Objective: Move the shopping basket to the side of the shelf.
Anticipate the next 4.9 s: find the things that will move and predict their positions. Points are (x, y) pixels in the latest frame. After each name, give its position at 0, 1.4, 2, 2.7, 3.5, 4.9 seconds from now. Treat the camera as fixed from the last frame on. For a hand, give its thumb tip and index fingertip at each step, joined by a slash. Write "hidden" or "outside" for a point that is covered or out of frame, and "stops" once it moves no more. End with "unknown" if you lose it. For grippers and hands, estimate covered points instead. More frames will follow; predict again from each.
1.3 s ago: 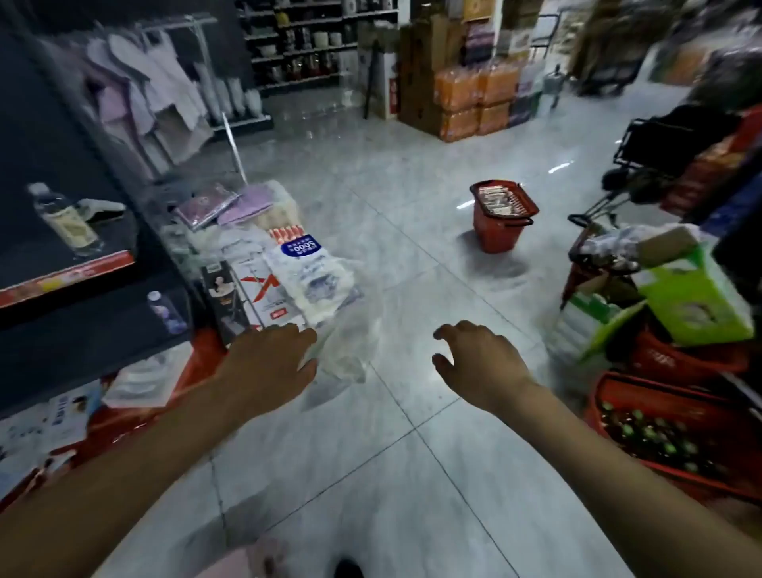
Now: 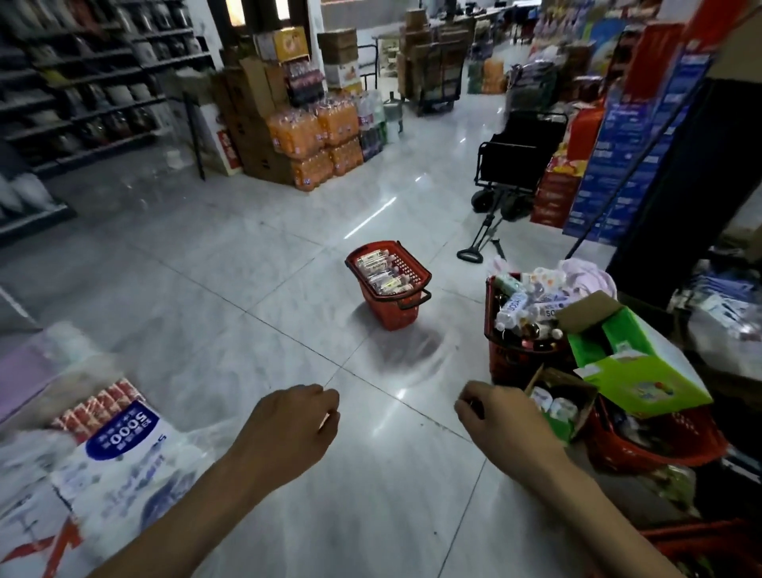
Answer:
red shopping basket: (389, 284) (389, 284) (386, 284) (378, 320) (388, 292) (344, 564)
left hand: (334, 411)/(325, 420) (338, 183)/(336, 186) (372, 218)/(374, 217) (363, 254)/(364, 254) (379, 199)/(374, 200) outside
right hand: (457, 400)/(463, 410) (383, 196)/(384, 197) (400, 243)/(412, 249) (406, 294)/(413, 300) (396, 252)/(402, 258) (209, 486)/(201, 498)

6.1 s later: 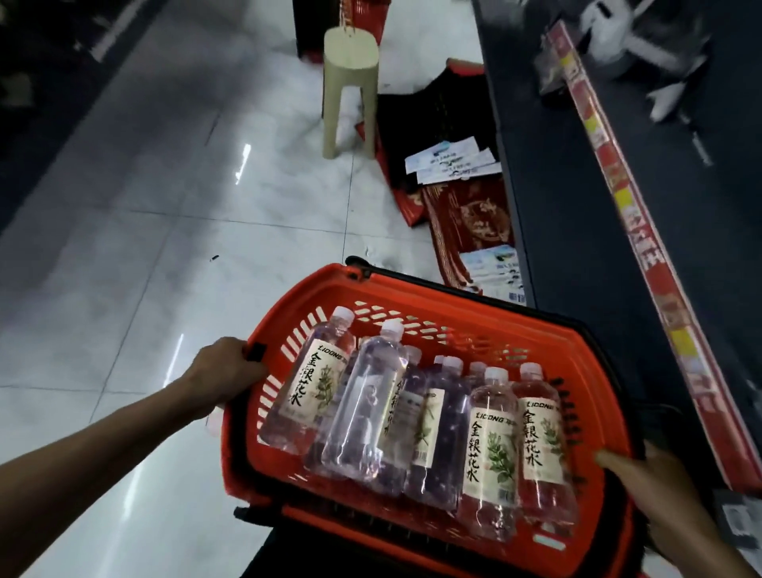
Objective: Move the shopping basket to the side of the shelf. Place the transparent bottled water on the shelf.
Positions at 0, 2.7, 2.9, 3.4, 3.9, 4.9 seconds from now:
red shopping basket: (431, 429) (296, 253) (298, 251) (302, 241) stops
clear water bottle with cream label: (367, 403) (367, 403) (367, 403) (367, 403) (367, 403) (284, 236)
clear water bottle with cream label: (491, 454) (491, 454) (491, 454) (491, 454) (491, 454) (327, 256)
left hand: (273, 367)/(266, 370) (258, 220)/(244, 218) (279, 218)/(271, 204) (289, 243)/(296, 214) (294, 241)/(300, 213) (295, 244)/(291, 212)
right hand: (588, 459)/(591, 441) (347, 276)/(348, 276) (346, 274)/(348, 274) (354, 257)/(360, 254) (362, 251)/(366, 250) (321, 256)/(337, 254)

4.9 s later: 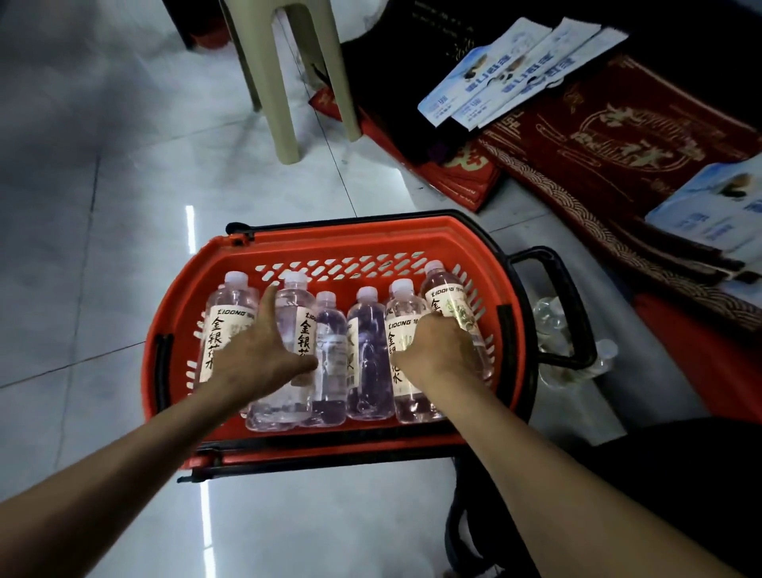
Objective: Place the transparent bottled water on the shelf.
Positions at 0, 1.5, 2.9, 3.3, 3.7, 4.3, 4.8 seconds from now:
clear water bottle with cream label: (287, 352) (332, 250) hidden hidden hidden hidden hidden
clear water bottle with cream label: (411, 352) (499, 262) hidden hidden hidden hidden hidden
left hand: (322, 359)/(276, 283) (340, 322)/(337, 259) unknown
right hand: (397, 359)/(428, 335) (416, 312)/(440, 230) unknown

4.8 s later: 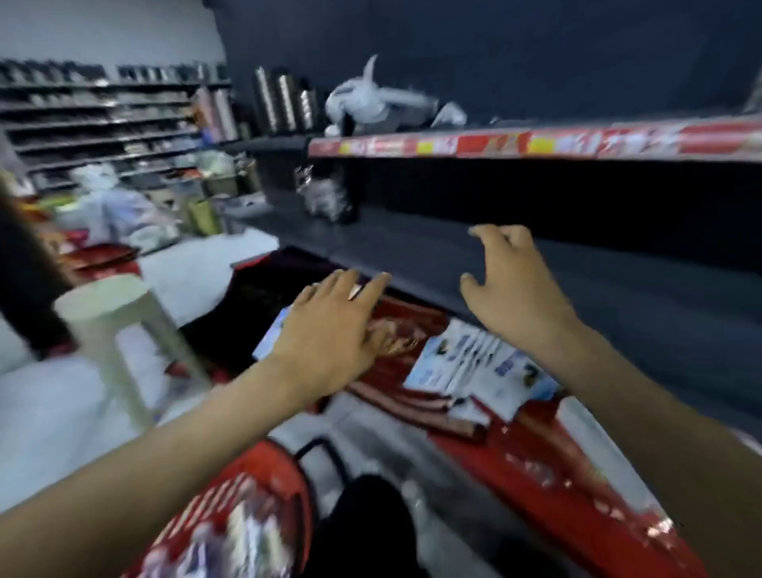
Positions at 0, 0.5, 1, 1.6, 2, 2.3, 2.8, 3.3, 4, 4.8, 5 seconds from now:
clear water bottle with cream label: outside outside outside outside outside outside outside (193, 488) (502, 144) (627, 29) (628, 33)
clear water bottle with cream label: hidden (210, 550) (237, 536) (243, 562) (247, 553) (245, 563) (249, 565) (245, 473) (604, 112) (704, 10) (702, 15)
left hand: (394, 323)/(385, 269) (139, 575)/(129, 541) outside outside outside/(180, 572) outside outside (195, 516)/(191, 476) (508, 196)/(498, 147) (632, 70)/(616, 33) (628, 72)/(603, 40)
right hand: (464, 269)/(474, 225) (210, 509)/(225, 477) (222, 567)/(256, 516) outside/(266, 519) (243, 568)/(278, 514) outside/(247, 576) outside (233, 528)/(256, 476) (570, 213)/(599, 133) (663, 81)/(716, 25) (673, 77)/(734, 11)

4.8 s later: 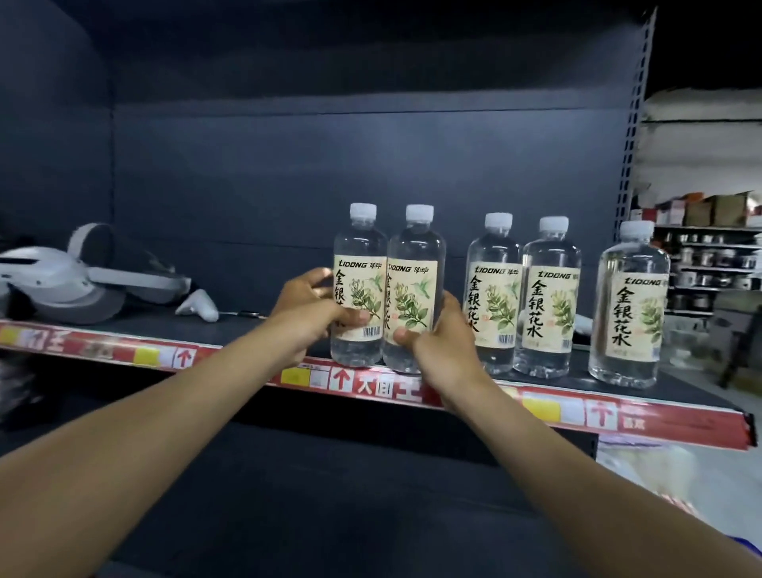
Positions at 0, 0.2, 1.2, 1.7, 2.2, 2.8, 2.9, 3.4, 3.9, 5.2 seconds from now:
clear water bottle with cream label: (549, 298) (549, 298) (547, 296) (531, 295) stops
clear water bottle with cream label: (360, 286) (361, 284) (365, 283) (375, 282) stops
clear water bottle with cream label: (414, 290) (412, 288) (419, 288) (431, 288) stops
left hand: (370, 322)/(351, 282) (367, 318)/(342, 279) (416, 347)/(388, 262) (429, 346)/(406, 268) (324, 400)/(321, 328) unknown
right hand: (395, 335)/(423, 295) (402, 328)/(431, 284) (485, 359)/(525, 280) (480, 353)/(511, 283) (374, 400)/(405, 328) unknown

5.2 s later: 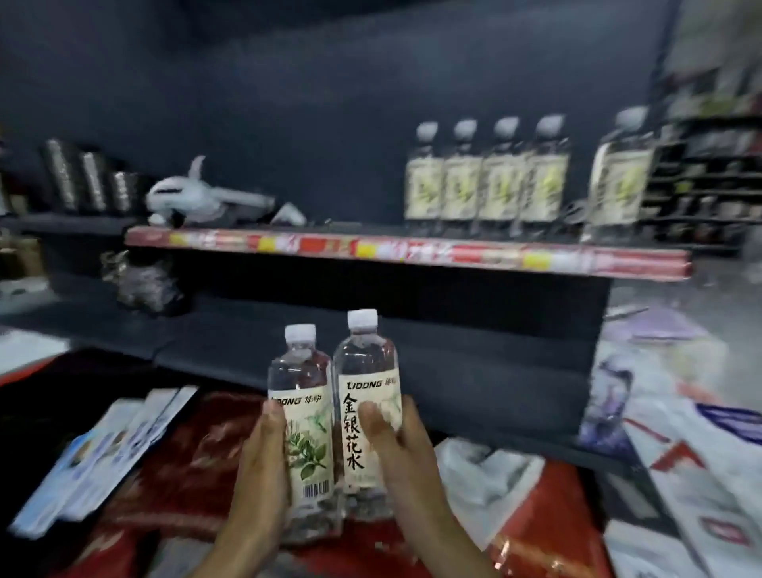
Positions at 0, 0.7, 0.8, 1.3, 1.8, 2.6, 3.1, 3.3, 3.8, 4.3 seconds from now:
clear water bottle with cream label: (302, 431) (438, 185) (406, 170) (371, 183) (377, 184) (378, 184) (376, 182) (376, 182) hidden hidden
clear water bottle with cream label: (368, 415) (511, 186) (488, 175) (445, 181) (431, 182) (412, 183) (410, 181) (410, 181) hidden hidden
left hand: (279, 398)/(314, 396) (457, 205)/(436, 175) (424, 188)/(405, 162) (384, 192)/(373, 179) (390, 208)/(377, 187) (387, 211)/(374, 189) (356, 247)/(346, 217) (318, 289)/(310, 254) outside/(48, 555) outside
right hand: (358, 408)/(360, 395) (480, 199)/(509, 176) (464, 183)/(507, 162) (424, 188)/(468, 166) (410, 193)/(452, 184) (400, 217)/(436, 178) (387, 244)/(398, 221) (352, 280)/(363, 255) (151, 502)/(162, 473) outside

